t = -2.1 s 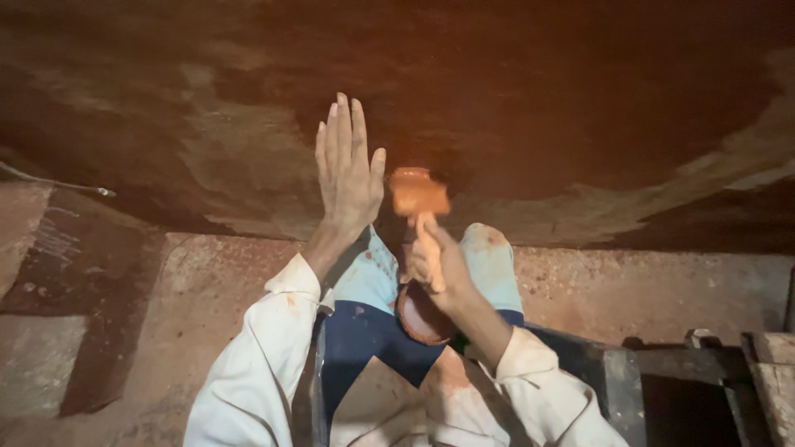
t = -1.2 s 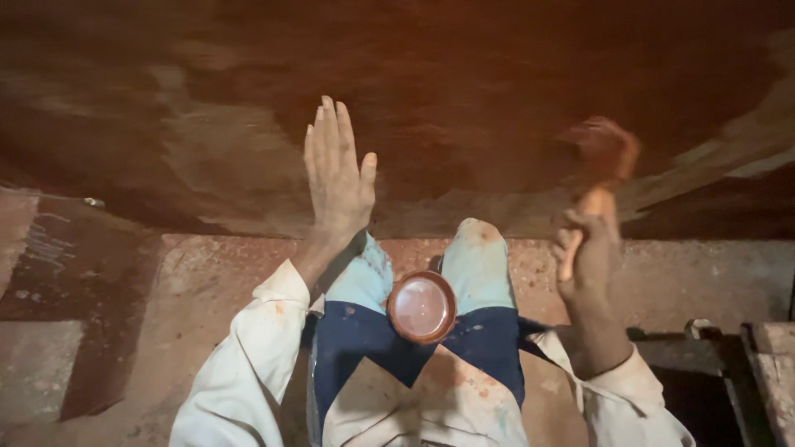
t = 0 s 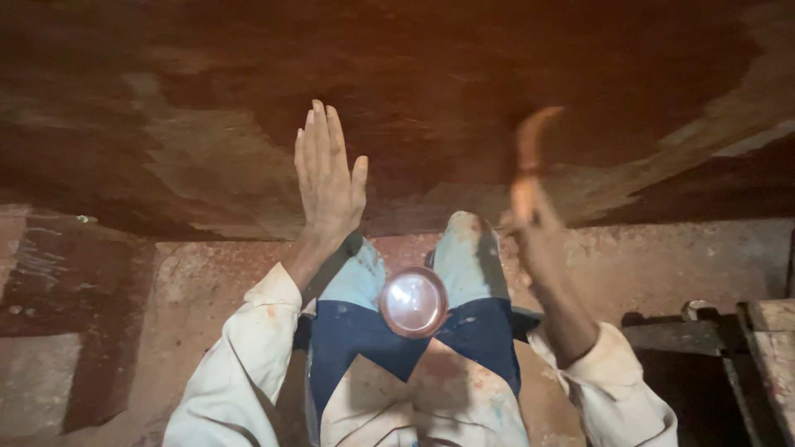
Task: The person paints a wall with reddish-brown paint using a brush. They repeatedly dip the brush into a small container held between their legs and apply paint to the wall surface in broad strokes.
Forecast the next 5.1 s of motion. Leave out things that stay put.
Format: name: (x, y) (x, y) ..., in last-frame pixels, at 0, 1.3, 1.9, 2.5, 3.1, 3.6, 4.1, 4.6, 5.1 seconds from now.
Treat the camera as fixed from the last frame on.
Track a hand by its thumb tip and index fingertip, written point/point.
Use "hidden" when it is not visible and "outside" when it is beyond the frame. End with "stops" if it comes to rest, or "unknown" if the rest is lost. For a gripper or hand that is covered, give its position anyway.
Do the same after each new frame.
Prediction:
wide paintbrush with orange handle: (527, 176) (504, 156) (539, 167) (597, 182) (441, 199) (558, 183) (520, 174) (498, 177) (491, 306)
left hand: (363, 157)/(328, 109) (364, 158)/(326, 109) (366, 159)/(330, 110) (368, 160)/(336, 112) (374, 162)/(340, 115) (377, 163)/(344, 115) (372, 163)/(337, 115) (369, 159)/(333, 112) (378, 164)/(380, 137)
right hand: (509, 216)/(526, 176) (498, 209)/(507, 161) (525, 219)/(539, 171) (570, 207)/(577, 189) (450, 250)/(446, 208) (525, 213)/(535, 192) (501, 219)/(504, 194) (496, 232)/(499, 185) (540, 356)/(516, 309)

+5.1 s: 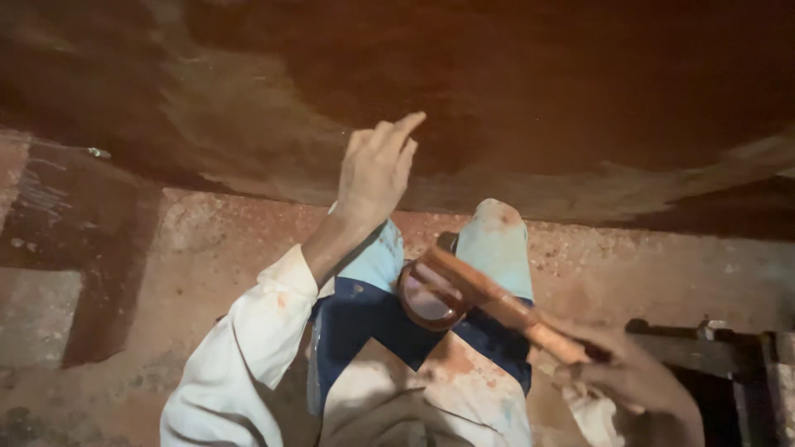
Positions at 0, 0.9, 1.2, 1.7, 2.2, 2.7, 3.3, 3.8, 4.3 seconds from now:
wide paintbrush with orange handle: (515, 313) (476, 290) (460, 263) (462, 275) (473, 268) (460, 280) (460, 278) (464, 263) (451, 275)
left hand: (414, 143)/(421, 111) (420, 153)/(418, 140) (421, 156)/(417, 141) (423, 158)/(419, 144) (425, 162)/(420, 148) (426, 165)/(420, 150) (426, 166)/(420, 150) (425, 165)/(420, 151) (423, 164)/(420, 158)
right hand: (564, 378)/(542, 320) (511, 301)/(496, 281) (480, 252)/(485, 229) (488, 261)/(477, 250) (500, 244)/(486, 255) (476, 256)/(476, 296) (488, 257)/(467, 268) (473, 244)/(474, 256) (449, 268)/(457, 278)

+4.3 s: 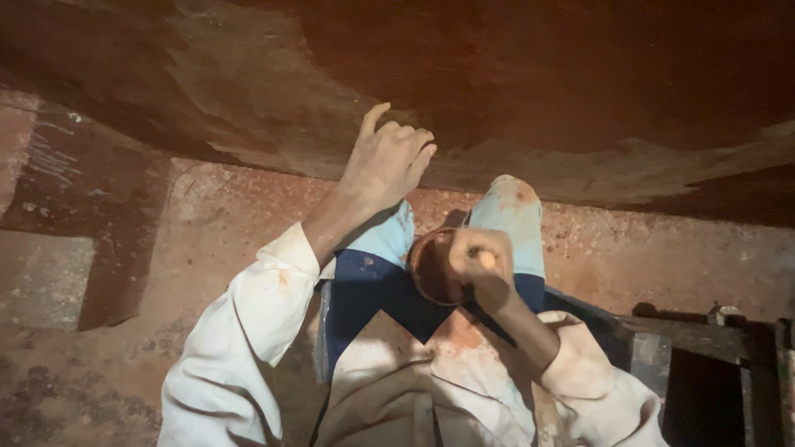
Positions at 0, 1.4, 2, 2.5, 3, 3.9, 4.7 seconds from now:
left hand: (432, 147)/(429, 141) (436, 152)/(430, 139) (433, 151)/(428, 151) (434, 159)/(427, 151) (433, 161)/(425, 149) (435, 166)/(429, 149) (432, 172)/(429, 152)
right hand: (455, 253)/(464, 264) (506, 225)/(495, 246) (498, 232)/(485, 263) (497, 232)/(471, 248) (479, 237)/(470, 238) (519, 216)/(501, 236) (491, 240)/(477, 256)

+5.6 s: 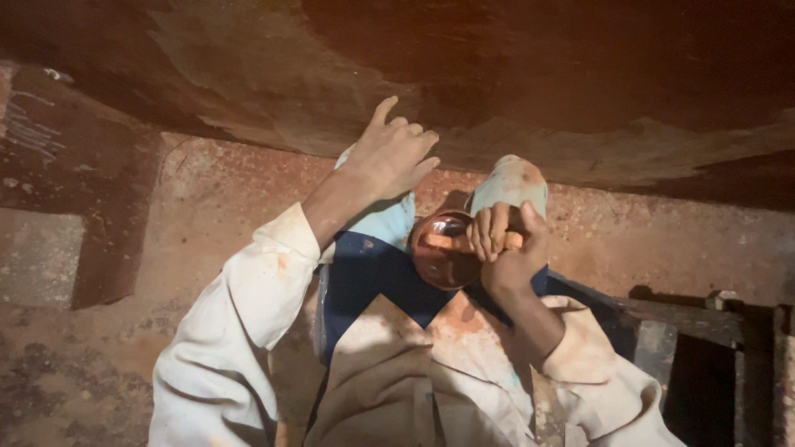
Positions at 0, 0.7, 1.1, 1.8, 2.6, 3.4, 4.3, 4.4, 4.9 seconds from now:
wide paintbrush with orange handle: (461, 243) (469, 246) (477, 257) (487, 264) (510, 267) (494, 271) (524, 230) (520, 230) (535, 219)
left hand: (434, 162)/(431, 140) (434, 165)/(431, 144) (432, 165)/(429, 144) (429, 166)/(424, 146) (429, 165)/(425, 142) (430, 164)/(423, 142) (427, 161)/(422, 141) (426, 165)/(421, 143) (425, 159)/(415, 140)
right hand: (534, 201)/(502, 243) (506, 209)/(504, 246) (518, 200)/(509, 244) (545, 190)/(534, 221) (559, 191)/(562, 232) (539, 228)/(544, 273) (654, 162)/(622, 199) (642, 162)/(611, 196) (613, 152)/(635, 159)

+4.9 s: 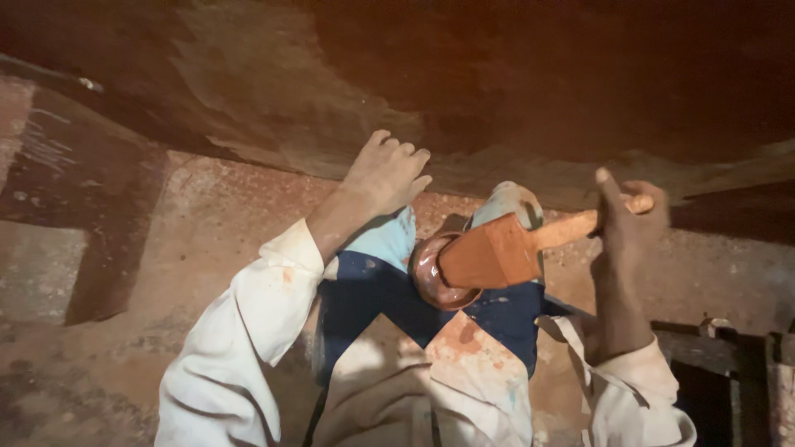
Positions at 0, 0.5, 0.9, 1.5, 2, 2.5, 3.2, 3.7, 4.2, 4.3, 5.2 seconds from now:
wide paintbrush with orange handle: (532, 241) (520, 257) (543, 255) (663, 172) (737, 212) (487, 169) (767, 185) (475, 147) (754, 214) (744, 218) (729, 205)
left hand: (427, 181)/(417, 163) (425, 171)/(412, 152) (424, 160)/(417, 140) (427, 140)/(415, 77) (430, 143)/(416, 74) (411, 127)/(383, 57) (429, 115)/(389, 37) (401, 109)/(356, 38) (415, 119)/(392, 50) (419, 125)/(399, 54) (430, 129)/(394, 55)
right hand: (605, 179)/(627, 186) (542, 236)/(571, 251) (558, 233)/(564, 258) (654, 199)/(624, 176) (717, 214)/(689, 201) (488, 204)/(461, 189) (769, 192)/(715, 172) (485, 167)/(451, 178) (752, 233)/(711, 219) (731, 220)/(695, 211) (723, 212)/(690, 201)

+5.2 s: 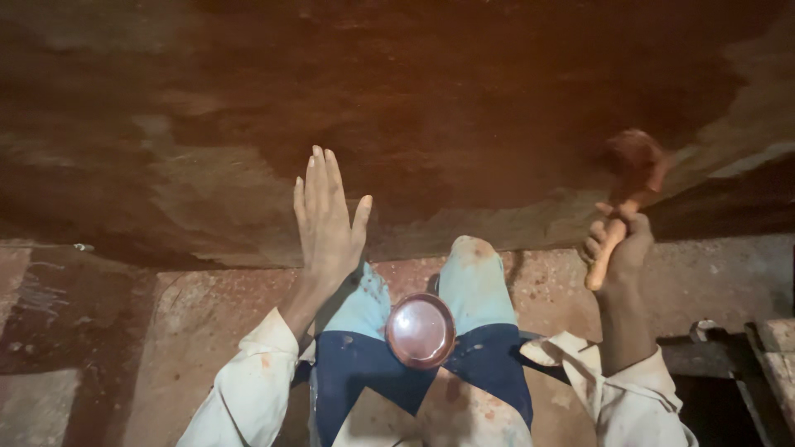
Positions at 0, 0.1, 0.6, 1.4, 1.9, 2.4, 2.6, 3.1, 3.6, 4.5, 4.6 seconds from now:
wide paintbrush with orange handle: (629, 202) (633, 207) (465, 223) (588, 201) (461, 250) (476, 161) (518, 110) (427, 236) (432, 163) (576, 190) (592, 194)
left hand: (368, 197)/(326, 151) (369, 198)/(327, 151) (361, 198)/(323, 153) (362, 204)/(330, 159) (360, 205)/(324, 162) (365, 203)/(328, 158) (364, 200)/(323, 156) (364, 199)/(323, 154) (357, 193)/(314, 153) (342, 195)/(296, 157) (344, 193)/(297, 156)
right hand: (625, 209)/(600, 206) (629, 208)/(603, 206) (466, 244)/(448, 247) (575, 205)/(564, 209) (449, 277)/(453, 269) (464, 210)/(466, 184) (515, 187)/(510, 151) (426, 263)/(434, 252) (429, 222)/(428, 171) (550, 236)/(581, 189) (561, 233)/(599, 191)

